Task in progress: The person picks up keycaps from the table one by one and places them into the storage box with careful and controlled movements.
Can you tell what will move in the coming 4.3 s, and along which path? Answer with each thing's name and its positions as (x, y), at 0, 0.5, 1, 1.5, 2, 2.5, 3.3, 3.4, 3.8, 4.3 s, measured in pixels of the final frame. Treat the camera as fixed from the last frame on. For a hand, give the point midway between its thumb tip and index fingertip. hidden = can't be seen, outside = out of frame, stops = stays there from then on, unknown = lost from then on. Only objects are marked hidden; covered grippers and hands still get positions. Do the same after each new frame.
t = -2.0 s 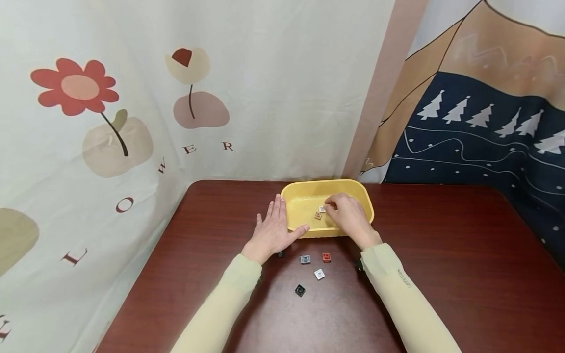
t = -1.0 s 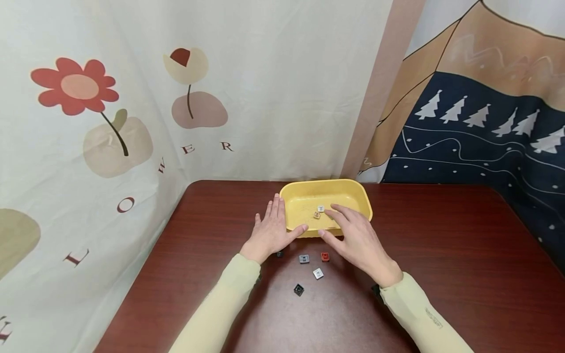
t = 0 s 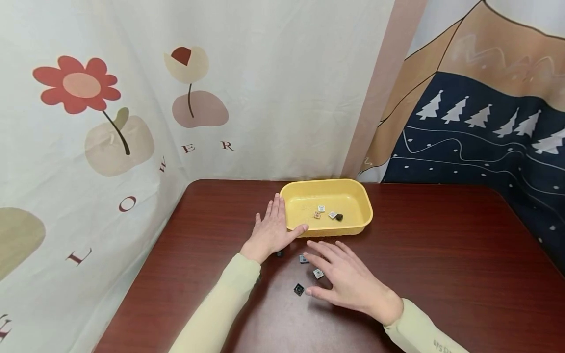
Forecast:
black keycap: (299, 289) (299, 289) hidden hidden hidden hidden (327, 262) (330, 257) (339, 239) (337, 216)
right hand: (297, 274) (287, 292) (281, 300) (287, 301) (292, 300) (294, 291) (315, 264) (318, 260) (327, 243) (325, 219)

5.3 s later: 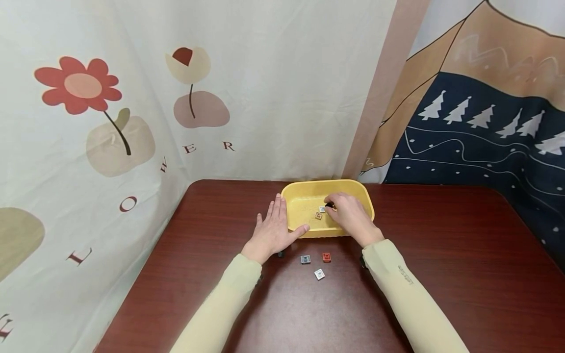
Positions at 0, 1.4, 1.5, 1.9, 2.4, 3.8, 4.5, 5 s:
black keycap: (329, 205) (326, 219) stops
right hand: (318, 207) (318, 206) (320, 206) (322, 206) (324, 219) (313, 260) (315, 265) (321, 267)

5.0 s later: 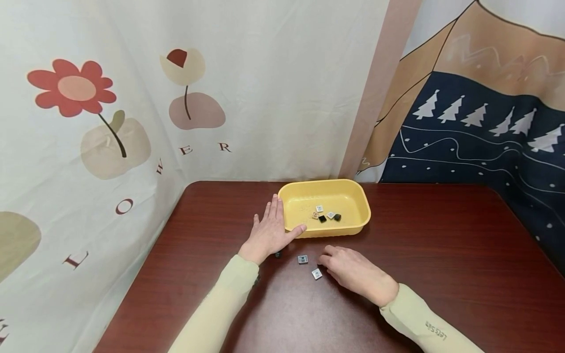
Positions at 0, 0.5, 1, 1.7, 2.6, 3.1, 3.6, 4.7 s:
red keycap: hidden hidden hidden hidden (332, 225) (336, 205) (336, 202) (335, 210)
right hand: (318, 266) (322, 266) (321, 264) (322, 261) (322, 228) (324, 206) (325, 202) (329, 195)

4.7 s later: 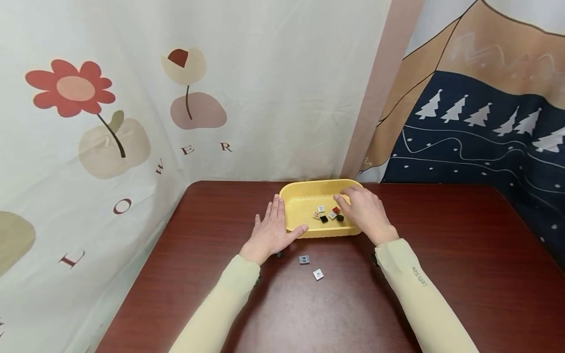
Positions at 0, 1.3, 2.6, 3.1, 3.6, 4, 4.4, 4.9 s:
beige keycap: hidden hidden hidden hidden (252, 251) (252, 251) (256, 247) (267, 241)
right hand: (331, 196) (351, 210) unknown

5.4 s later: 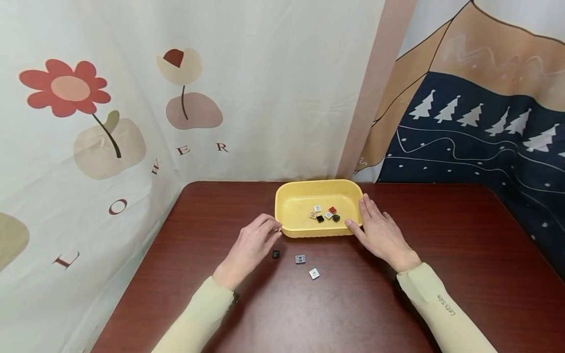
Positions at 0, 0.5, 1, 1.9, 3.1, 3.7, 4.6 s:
beige keycap: (278, 230) (296, 221) (303, 215) hidden hidden (306, 220) (306, 220)
left hand: (274, 231) (292, 222) (299, 216) (298, 217) (297, 210) (289, 226) (278, 250)

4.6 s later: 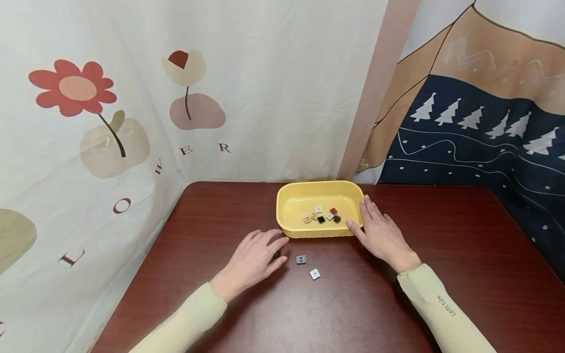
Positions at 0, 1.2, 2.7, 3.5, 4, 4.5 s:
dark keycap: (277, 254) (278, 253) hidden hidden (309, 209) (310, 208)
left hand: (280, 249) (269, 259) (285, 243) (299, 218) (302, 210) (300, 211)

